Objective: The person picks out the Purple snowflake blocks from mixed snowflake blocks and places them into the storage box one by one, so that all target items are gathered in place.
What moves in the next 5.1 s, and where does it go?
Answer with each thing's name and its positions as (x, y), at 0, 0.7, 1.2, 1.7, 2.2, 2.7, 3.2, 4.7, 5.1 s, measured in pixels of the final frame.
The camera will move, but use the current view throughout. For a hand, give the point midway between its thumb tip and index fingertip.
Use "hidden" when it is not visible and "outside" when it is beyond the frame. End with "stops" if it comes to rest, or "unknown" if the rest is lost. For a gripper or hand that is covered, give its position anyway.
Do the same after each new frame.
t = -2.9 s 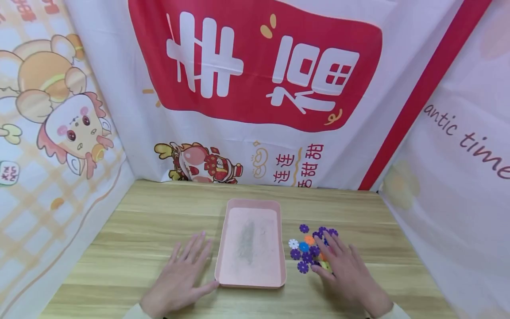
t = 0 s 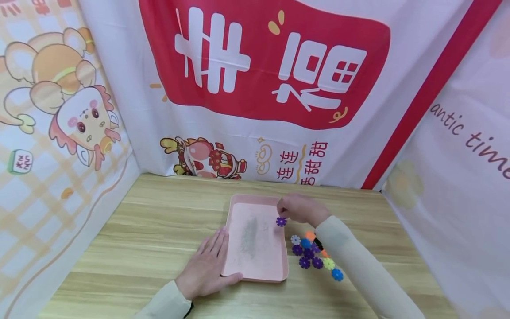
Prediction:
purple snowflake block: (280, 222) (247, 239) (241, 256) (240, 260) stops
purple snowflake block: hidden (341, 243) (341, 243) (341, 243) (341, 243) (341, 243) (341, 243) (340, 240) (334, 231)
right hand: (277, 218) (243, 234) (237, 249) (236, 253) (240, 250) (278, 228) (322, 229) (338, 237) (329, 227)

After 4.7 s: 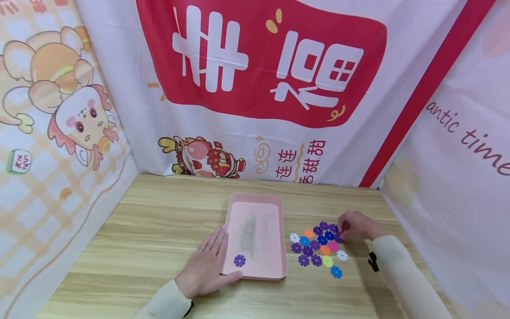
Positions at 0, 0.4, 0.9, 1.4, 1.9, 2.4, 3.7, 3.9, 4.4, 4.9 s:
purple snowflake block: (339, 237) (333, 228) (298, 220) (263, 224) (244, 235) (242, 243) stops
right hand: (337, 235) (328, 225) (294, 215) (260, 220) (241, 229) (237, 237) (279, 228) (290, 236) (292, 247) (290, 249)

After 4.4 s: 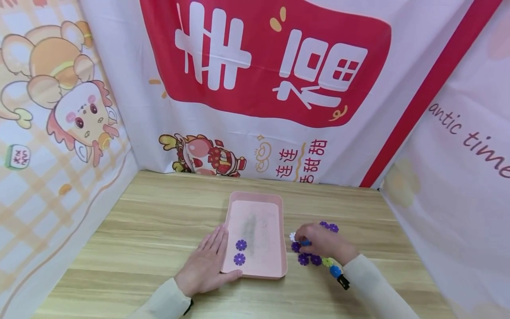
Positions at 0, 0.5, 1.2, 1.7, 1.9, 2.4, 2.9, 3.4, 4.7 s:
purple snowflake block: (296, 246) (296, 246) (296, 246) (294, 238) (291, 232) (273, 221) (248, 223) (243, 231) (243, 232)
right hand: (293, 246) (290, 249) (291, 246) (291, 234) (288, 227) (270, 217) (246, 218) (240, 224) (274, 222)

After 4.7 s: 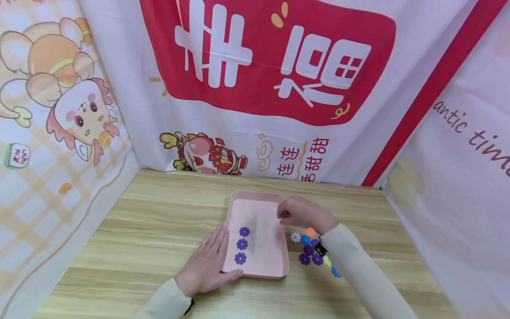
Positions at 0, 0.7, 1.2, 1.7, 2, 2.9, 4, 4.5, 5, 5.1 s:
purple snowflake block: (304, 259) (304, 259) (304, 258) (304, 259) (302, 249) (267, 224) (245, 220) stops
right hand: (275, 222) (299, 258) (298, 260) (299, 256) (297, 247) (261, 222) (240, 215) (242, 216) (257, 208) (263, 210)

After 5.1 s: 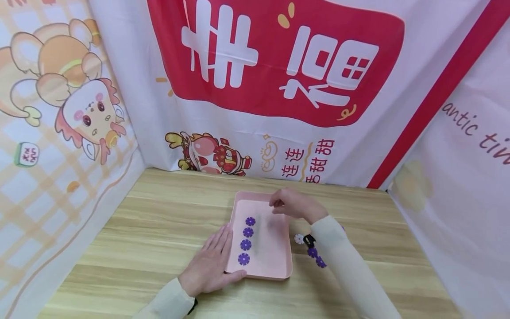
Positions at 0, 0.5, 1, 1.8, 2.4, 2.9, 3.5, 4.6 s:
purple snowflake block: (320, 262) (320, 262) (320, 262) (321, 261) (318, 256) (298, 229) (264, 212) (254, 210)
right hand: (267, 211) (297, 237) (315, 262) (315, 261) (313, 253) (294, 226) (260, 209) (252, 208)

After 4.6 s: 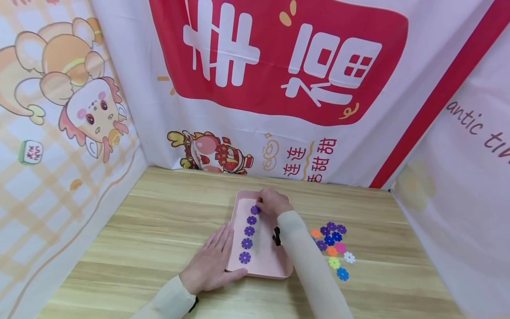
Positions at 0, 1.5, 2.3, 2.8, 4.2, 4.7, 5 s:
purple snowflake block: (313, 251) (313, 251) (313, 251) (313, 250) (312, 234) (294, 237) (282, 242)
right hand: (254, 207) (294, 219) (309, 252) (307, 252) (306, 230) (287, 233) (276, 237)

